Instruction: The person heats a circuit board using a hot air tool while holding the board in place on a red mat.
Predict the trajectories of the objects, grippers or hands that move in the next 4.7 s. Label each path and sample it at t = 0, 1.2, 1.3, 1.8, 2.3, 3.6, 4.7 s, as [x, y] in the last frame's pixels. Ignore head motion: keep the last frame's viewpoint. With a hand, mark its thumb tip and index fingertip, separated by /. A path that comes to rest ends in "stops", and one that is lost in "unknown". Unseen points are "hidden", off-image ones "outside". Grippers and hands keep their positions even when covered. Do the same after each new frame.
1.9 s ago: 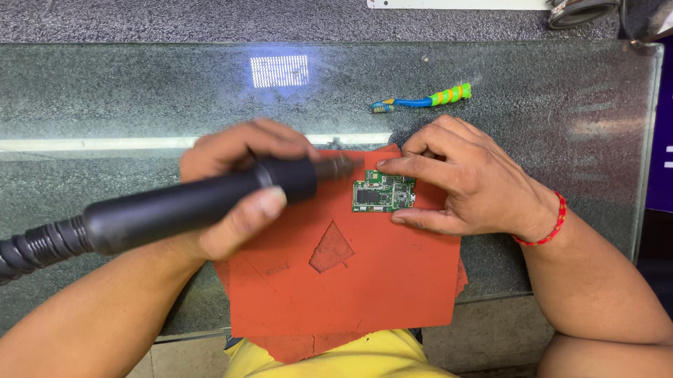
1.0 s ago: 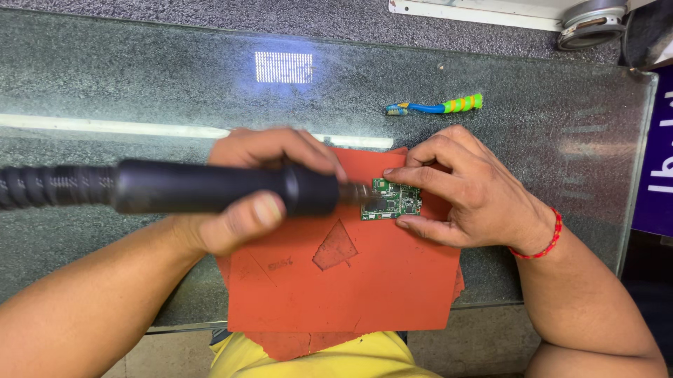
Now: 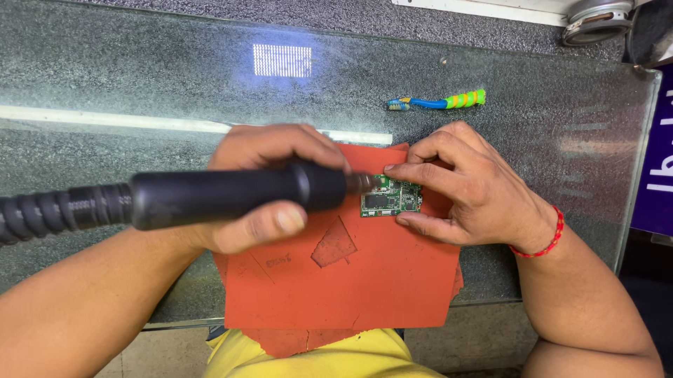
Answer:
black hot air gun with hose: [242, 195] [216, 187] [224, 194] [225, 186] stops
left hand: [296, 221]/[331, 168] [278, 206]/[317, 167] [281, 211]/[317, 171] [275, 205]/[316, 168] [275, 201]/[316, 169] [293, 198]/[320, 163] [286, 203]/[320, 164]

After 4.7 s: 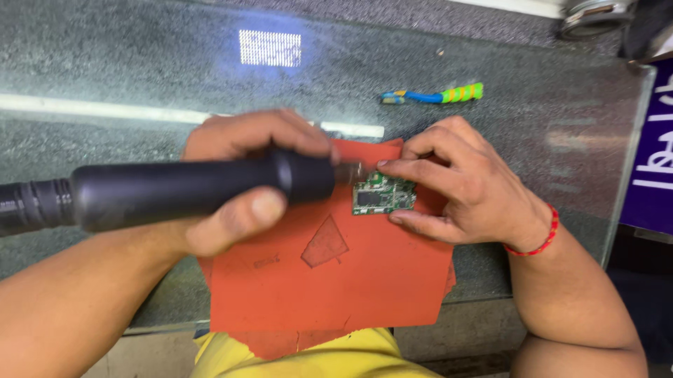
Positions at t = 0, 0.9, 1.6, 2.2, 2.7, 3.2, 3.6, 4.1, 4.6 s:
black hot air gun with hose: [212, 187] [222, 204] [195, 183] [206, 188] [217, 172] [218, 184] [236, 252] [229, 199] [227, 205]
left hand: [278, 212]/[314, 166] [290, 219]/[320, 173] [277, 208]/[309, 159] [273, 215]/[312, 158] [280, 206]/[313, 146] [281, 224]/[319, 160] [295, 282]/[327, 190] [292, 243]/[320, 157] [288, 240]/[322, 171]
right hand: [396, 221]/[388, 172] [394, 226]/[386, 175] [390, 215]/[385, 166] [399, 206]/[391, 158] [399, 209]/[390, 159] [401, 215]/[392, 164] [396, 210]/[393, 157] [397, 213]/[391, 159] [398, 214]/[390, 159]

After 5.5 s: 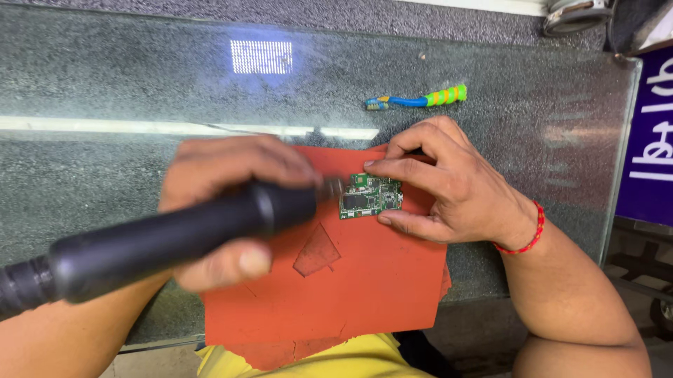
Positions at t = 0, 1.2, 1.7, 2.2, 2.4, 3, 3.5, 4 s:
black hot air gun with hose: [195, 233] [187, 216] [192, 218] [172, 223] [178, 219] [168, 215] [179, 207] [180, 193]
left hand: [261, 261]/[297, 183] [247, 241]/[292, 177] [249, 238]/[293, 182] [232, 237]/[286, 179] [239, 230]/[289, 180] [222, 219]/[284, 175] [233, 221]/[290, 175] [258, 208]/[296, 158]

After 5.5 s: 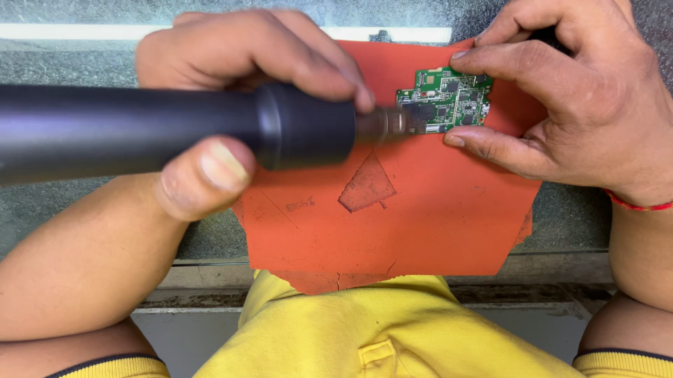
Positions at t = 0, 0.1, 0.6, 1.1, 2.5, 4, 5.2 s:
black hot air gun with hose: [173, 130] [172, 95] [107, 135] [148, 167] [157, 104] [135, 132] [118, 105]
left hand: [235, 149]/[321, 84] [226, 134]/[316, 66] [186, 151]/[304, 56] [213, 187]/[310, 101] [198, 108]/[315, 41] [199, 144]/[303, 91] [181, 98]/[299, 74]
right hand: [459, 137]/[468, 64] [459, 137]/[468, 65] [463, 137]/[474, 57] [463, 147]/[469, 62] [441, 158]/[420, 35] [435, 135]/[433, 52] [442, 141]/[436, 59]

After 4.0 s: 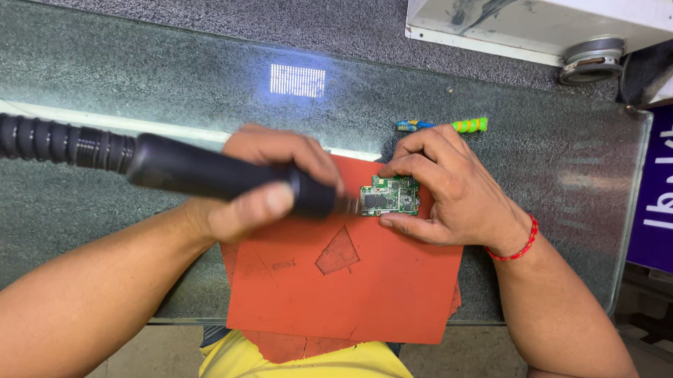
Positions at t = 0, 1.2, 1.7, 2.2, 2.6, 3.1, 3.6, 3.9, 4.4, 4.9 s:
black hot air gun with hose: [237, 180] [231, 164] [237, 180] [244, 165] [250, 173] [274, 158] [281, 153] [271, 165] [276, 159] [276, 156]
left hand: [285, 192]/[323, 179] [282, 170]/[321, 170] [291, 192]/[322, 164] [289, 177]/[325, 161] [295, 179]/[328, 161] [296, 174]/[318, 152] [300, 179]/[321, 160] [296, 191]/[321, 170] [306, 188]/[327, 168] [299, 189]/[332, 160]
right hand: [386, 223]/[390, 175] [390, 227]/[391, 179] [389, 231]/[390, 183] [393, 222]/[391, 178] [390, 215]/[391, 174] [383, 214]/[388, 173] [384, 211]/[395, 168] stops

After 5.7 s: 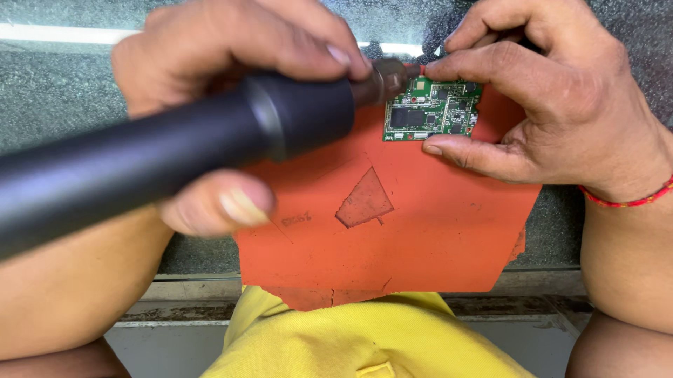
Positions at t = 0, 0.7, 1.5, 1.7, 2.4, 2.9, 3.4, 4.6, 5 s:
black hot air gun with hose: [181, 150] [186, 191] [187, 148] [188, 146] [169, 110] [172, 127] [213, 139] [177, 83] [157, 38]
left hand: [267, 233]/[329, 90] [246, 239]/[322, 125] [228, 179]/[314, 82] [235, 194]/[318, 92] [230, 199]/[311, 82] [218, 172]/[313, 79] [239, 144]/[327, 103] [237, 85]/[347, 32] [237, 56]/outside
right hand: [435, 139]/[444, 73] [432, 143]/[439, 74] [435, 144]/[445, 78] [436, 145]/[445, 78] [436, 144]/[444, 76] [437, 143]/[445, 76] [440, 177]/[430, 113] [479, 96]/[468, 0] [473, 92]/outside

